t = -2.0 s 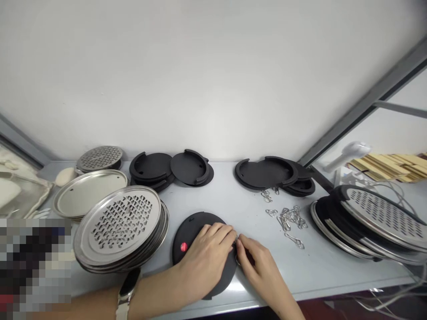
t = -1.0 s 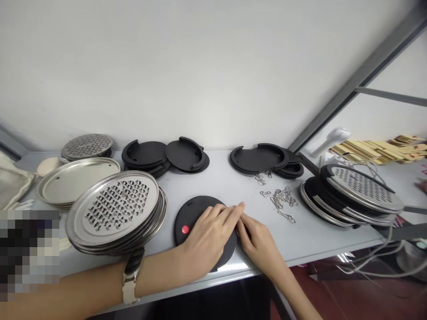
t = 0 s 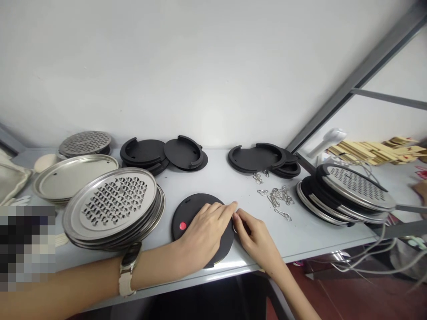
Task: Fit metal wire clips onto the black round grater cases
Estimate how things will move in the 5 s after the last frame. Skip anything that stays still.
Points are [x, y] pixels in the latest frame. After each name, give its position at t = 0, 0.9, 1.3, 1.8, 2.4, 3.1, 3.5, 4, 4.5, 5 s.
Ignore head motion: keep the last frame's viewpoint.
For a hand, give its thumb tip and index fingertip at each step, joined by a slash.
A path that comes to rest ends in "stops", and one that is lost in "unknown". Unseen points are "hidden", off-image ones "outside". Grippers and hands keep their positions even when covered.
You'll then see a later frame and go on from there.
left hand: [220, 223]/[238, 206] [223, 220]/[232, 209] [221, 226]/[230, 222] [217, 228]/[234, 221] [218, 228]/[237, 219] [216, 228]/[235, 218] [216, 228]/[234, 221] [219, 228]/[232, 222] [217, 226]/[233, 216] [215, 230]/[239, 211]
right hand: [234, 216]/[236, 228] [234, 217]/[240, 230] [233, 217]/[236, 230] [233, 219]/[233, 230] [232, 221]/[232, 229] [232, 222]/[240, 233] [233, 222]/[242, 235] [234, 222]/[244, 236] [232, 218]/[236, 231] [234, 221]/[237, 233]

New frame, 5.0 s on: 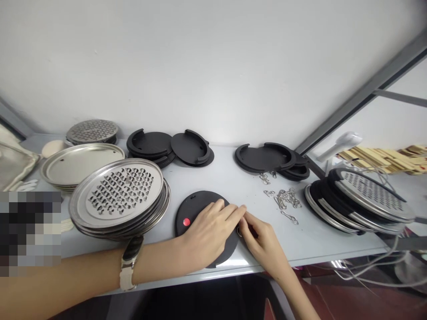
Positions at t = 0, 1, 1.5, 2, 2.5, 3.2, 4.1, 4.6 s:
left hand: [221, 228]/[247, 210] [221, 227]/[245, 216] [221, 227]/[243, 217] [223, 227]/[244, 213] [222, 227]/[243, 215] [222, 228]/[240, 219] unknown

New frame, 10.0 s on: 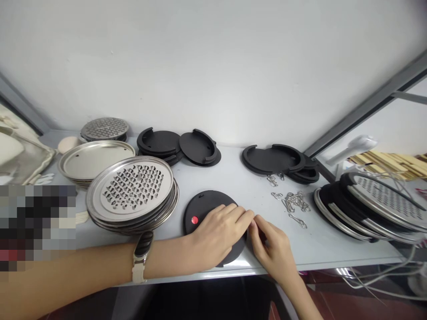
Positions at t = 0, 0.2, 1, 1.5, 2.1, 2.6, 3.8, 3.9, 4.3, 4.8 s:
right hand: [250, 224]/[253, 236] [253, 224]/[257, 239] [246, 225]/[248, 235] [248, 223]/[250, 235] [248, 220]/[242, 223] [247, 219]/[243, 226] [247, 220]/[244, 228] [247, 220]/[245, 229] stops

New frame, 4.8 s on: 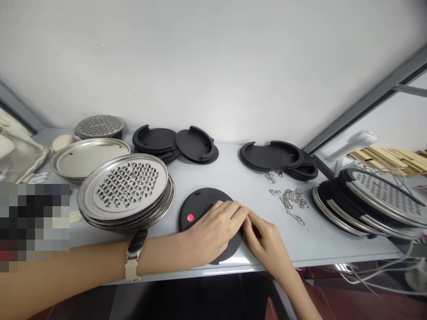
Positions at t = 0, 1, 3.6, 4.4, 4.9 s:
right hand: [243, 218]/[242, 229] [245, 220]/[244, 230] [241, 220]/[251, 237] stops

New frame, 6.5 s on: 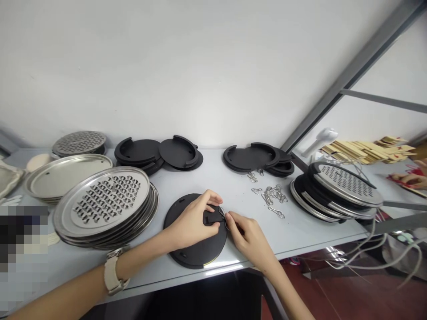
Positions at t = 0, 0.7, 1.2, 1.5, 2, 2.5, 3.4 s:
left hand: [217, 224]/[222, 206] [218, 223]/[226, 207] [218, 222]/[225, 206] [219, 222]/[228, 211] [219, 221]/[230, 209] stops

